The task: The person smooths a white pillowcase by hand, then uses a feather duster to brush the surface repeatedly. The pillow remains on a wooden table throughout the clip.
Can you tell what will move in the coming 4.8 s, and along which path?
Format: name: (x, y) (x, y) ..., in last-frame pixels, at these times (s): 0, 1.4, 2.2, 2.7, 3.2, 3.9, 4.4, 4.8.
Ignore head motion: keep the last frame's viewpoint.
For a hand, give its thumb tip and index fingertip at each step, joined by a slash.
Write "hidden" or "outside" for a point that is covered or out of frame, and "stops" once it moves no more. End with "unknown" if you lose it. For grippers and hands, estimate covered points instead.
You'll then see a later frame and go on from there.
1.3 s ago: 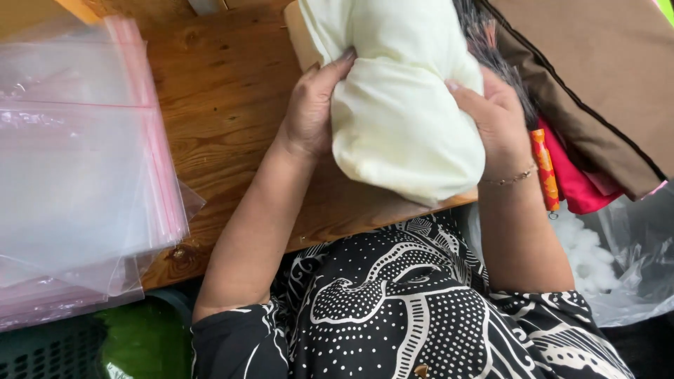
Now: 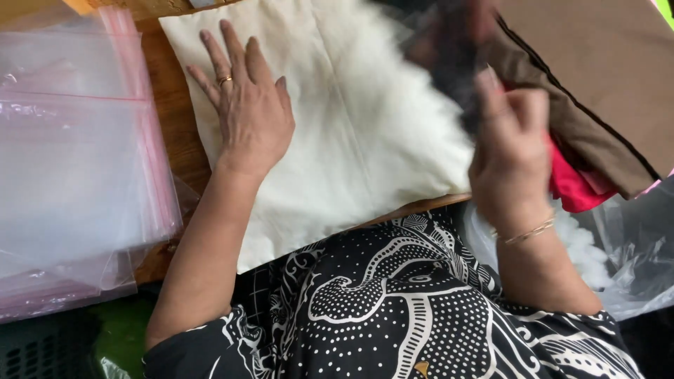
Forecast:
white pillow: (326, 121) (358, 90) (349, 103) (346, 93) (346, 125) (337, 120) (337, 125) (365, 113)
feather duster with orange handle: (469, 79) (354, 117) (362, 42) (417, 27) (460, 61) (471, 48) (427, 62) (424, 32)
left hand: (281, 83)/(253, 40) (376, 142)/(366, 92) (401, 163)/(404, 119) (391, 145)/(372, 115) (321, 104)/(272, 95) (327, 87)/(273, 43) (305, 69)/(287, 70) (319, 112)/(293, 108)
right hand: (501, 125)/(489, 74) (410, 119)/(382, 103) (414, 45)/(391, 38) (466, 42)/(445, 37) (500, 85)/(488, 65) (502, 77)/(496, 54) (471, 89)/(478, 86) (447, 54)/(448, 29)

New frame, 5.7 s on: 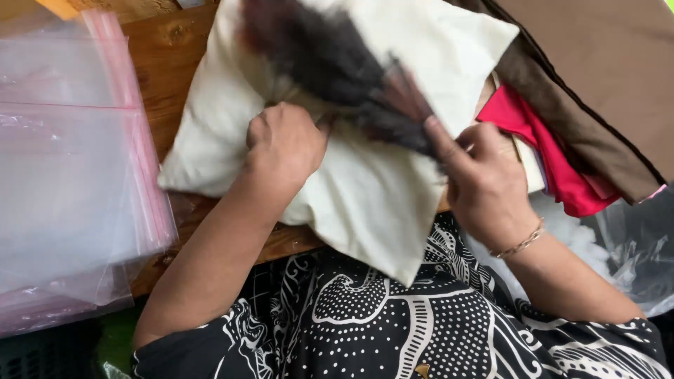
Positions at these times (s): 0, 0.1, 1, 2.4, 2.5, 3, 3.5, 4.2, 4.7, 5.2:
white pillow: (342, 126) (339, 130) (362, 151) (343, 104) (346, 108) (346, 104) (346, 155) (346, 142) (347, 149) (357, 151)
feather duster with orange handle: (395, 111) (391, 124) (471, 67) (437, 75) (435, 74) (437, 74) (439, 83) (413, 92) (378, 121) (405, 90)
left hand: (310, 127)/(295, 131) (334, 124)/(284, 128) (336, 109)/(307, 64) (339, 103)/(298, 55) (356, 118)/(316, 69) (347, 103)/(310, 45) (360, 106)/(332, 61) (362, 110)/(329, 74) (376, 137)/(354, 77) (387, 136)/(366, 86)
right hand: (458, 163)/(435, 123) (441, 160)/(425, 129) (511, 109)/(495, 76) (468, 140)/(459, 101) (467, 141)/(458, 100) (469, 145)/(462, 103) (491, 139)/(476, 96) (472, 136)/(451, 104) (443, 164)/(414, 125) (475, 136)/(441, 103)

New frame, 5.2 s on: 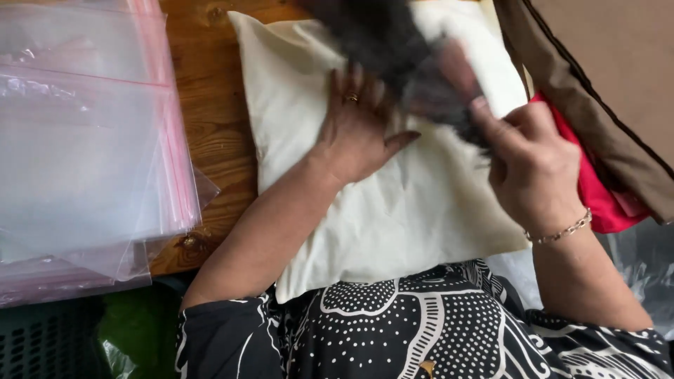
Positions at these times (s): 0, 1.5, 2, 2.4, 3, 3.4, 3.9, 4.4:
white pillow: (384, 147) (372, 122) (375, 124) (376, 128) (373, 113) (381, 110) (363, 121) (354, 131)
feather duster with orange handle: (442, 89) (529, 68) (535, 79) (437, 95) (477, 79) (438, 98) (454, 26) (457, 116)
left hand: (418, 134)/(399, 83) (367, 79)/(340, 30) (368, 88)/(333, 36) (417, 172)/(388, 98) (338, 107)/(360, 108) (430, 158)/(407, 91) (343, 161)/(391, 138) (377, 145)/(342, 121)
right hand: (507, 141)/(478, 105) (553, 128)/(550, 88) (566, 131)/(563, 95) (482, 135)/(470, 108) (495, 129)/(503, 123) (493, 132)/(491, 107) (494, 50)/(500, 34) (513, 139)/(521, 134)

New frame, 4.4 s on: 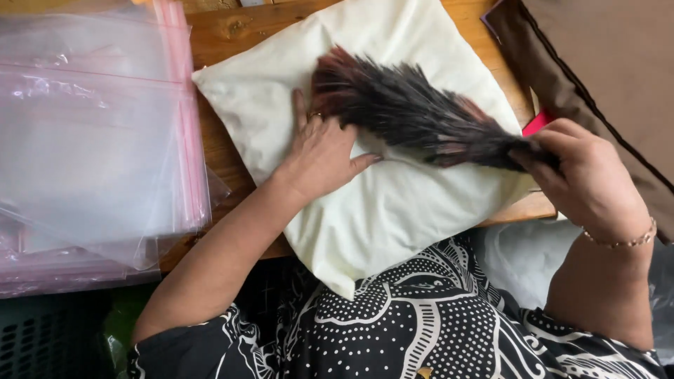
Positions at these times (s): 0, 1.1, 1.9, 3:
white pillow: (363, 142) (377, 130) (388, 136) (396, 133)
feather duster with orange handle: (463, 132) (486, 92) (414, 121) (529, 73)
left hand: (385, 156)/(352, 132) (366, 111)/(342, 66) (354, 82)/(331, 35) (343, 89)/(330, 57)
right hand: (517, 156)/(525, 151) (534, 131)/(523, 94) (472, 162)/(452, 123) (548, 122)/(551, 88)

